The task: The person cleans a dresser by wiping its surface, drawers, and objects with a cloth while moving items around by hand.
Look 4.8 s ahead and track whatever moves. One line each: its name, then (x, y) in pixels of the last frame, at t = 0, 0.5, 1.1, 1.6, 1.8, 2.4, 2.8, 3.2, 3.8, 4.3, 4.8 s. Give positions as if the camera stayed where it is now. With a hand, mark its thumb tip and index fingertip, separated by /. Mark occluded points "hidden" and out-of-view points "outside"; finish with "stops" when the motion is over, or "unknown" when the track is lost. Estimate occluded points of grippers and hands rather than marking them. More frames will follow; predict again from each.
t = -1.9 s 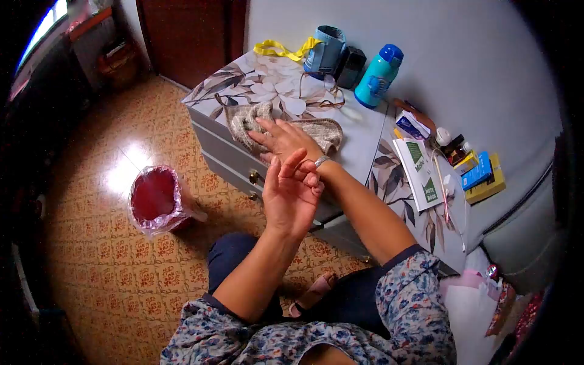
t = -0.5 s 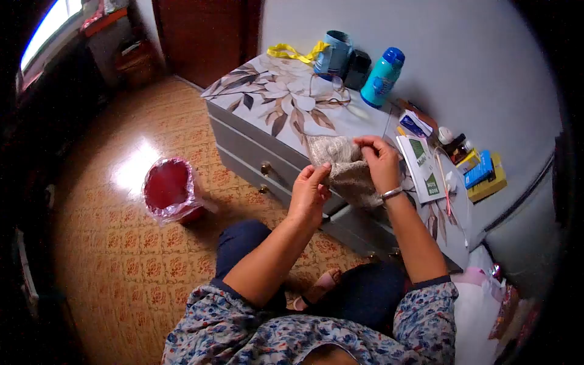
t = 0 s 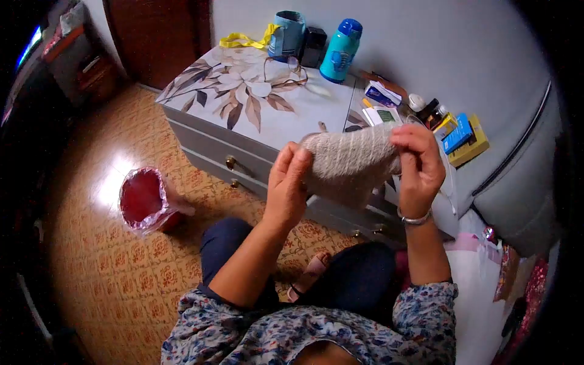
beige woven cleaning cloth: (349, 162) (335, 160) (324, 152) (249, 121) (245, 119) (302, 147) (325, 154) (323, 146) (336, 143) (333, 146) (333, 153)
left hand: (304, 149)/(308, 160) (308, 142)/(287, 123) (247, 150)/(243, 137) (194, 147)/(213, 131) (198, 147)/(209, 131) (274, 157)/(262, 125) (268, 159)/(259, 130) (244, 142)/(252, 122) (294, 133)/(317, 117) (296, 137)/(317, 126) (313, 160)/(302, 126)
right hand: (405, 146)/(396, 140) (345, 141)/(350, 121) (308, 170)/(298, 145) (233, 141)/(219, 117) (227, 135)/(214, 113) (288, 158)/(282, 141) (303, 165)/(299, 139) (297, 162)/(295, 135) (307, 159)/(304, 138) (303, 162)/(304, 140) (308, 163)/(309, 145)

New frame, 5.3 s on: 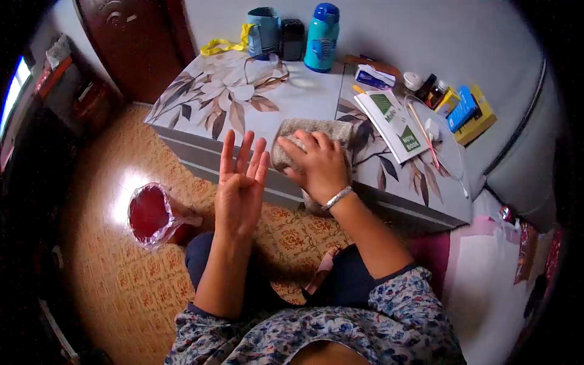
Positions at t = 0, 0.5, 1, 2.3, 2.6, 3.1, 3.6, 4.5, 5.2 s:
left hand: (252, 181)/(231, 131) (229, 158)/(229, 161) (241, 163)/(230, 173) (223, 165)/(221, 179) (244, 159)/(242, 174) (232, 168)/(243, 123) (260, 171)/(241, 128) (236, 155)/(237, 171) (239, 154)/(235, 169)

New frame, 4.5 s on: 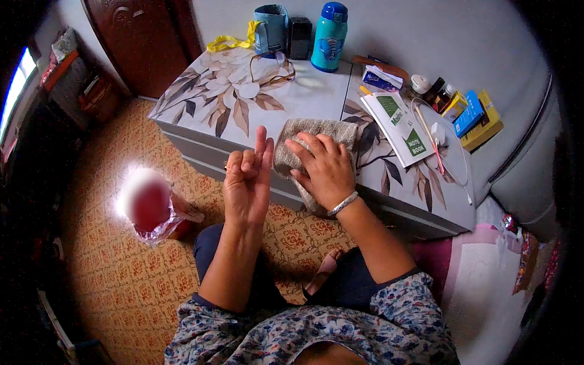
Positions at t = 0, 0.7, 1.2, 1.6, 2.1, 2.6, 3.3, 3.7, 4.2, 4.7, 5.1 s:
beige woven cleaning cloth: (316, 153) (316, 153) (316, 153) (315, 153) (315, 153) (315, 153) (315, 153) (315, 152) (304, 155) (207, 123) (202, 117)
left hand: (238, 154)/(238, 170) (241, 153)/(236, 168) (243, 154)/(234, 171) (240, 156)/(235, 170) (237, 156)/(234, 170) (237, 154)/(233, 170) (232, 165)/(231, 175) (232, 158)/(226, 175) (178, 183)/(177, 198) (162, 184)/(164, 200) (172, 180)/(172, 194)
right hand: (299, 171)/(293, 143) (298, 172)/(293, 142) (298, 172)/(292, 142) (298, 172)/(292, 142) (297, 171)/(292, 142) (299, 172)/(292, 142) (299, 172)/(292, 142) (299, 172)/(293, 143) (282, 166)/(274, 141) (188, 131)/(179, 119) (184, 136)/(177, 126)

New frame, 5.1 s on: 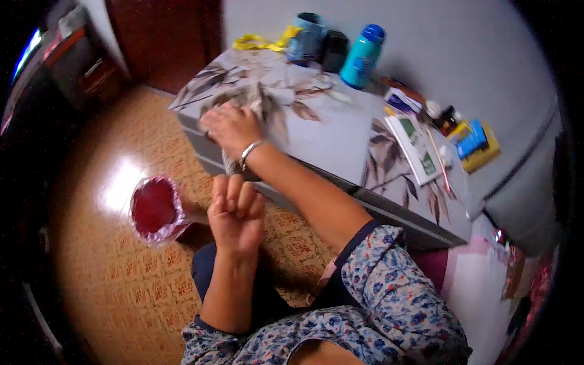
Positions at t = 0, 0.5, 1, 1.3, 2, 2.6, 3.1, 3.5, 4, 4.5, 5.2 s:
beige woven cleaning cloth: (235, 117) (355, 172) (352, 132) (374, 198) (448, 253) (382, 244) (359, 223) (348, 223) (278, 215) (221, 165) (185, 94)
left hand: (223, 185)/(220, 201) (271, 185)/(262, 201) (280, 174)/(272, 192) (326, 177)/(314, 194) (330, 182)/(320, 194) (285, 193)/(278, 211) (318, 207)/(318, 206) (358, 244)/(341, 204) (271, 202)/(268, 195) (197, 150)/(197, 150) (191, 90)/(186, 82)
right hand: (214, 134)/(206, 122) (344, 177)/(339, 158) (352, 121)/(350, 113) (365, 193)/(358, 181) (459, 248)/(466, 241) (387, 238)/(385, 239) (365, 218)/(354, 214) (356, 211)/(350, 208) (291, 219)/(286, 208) (315, 220)/(306, 211) (304, 245)/(297, 241)

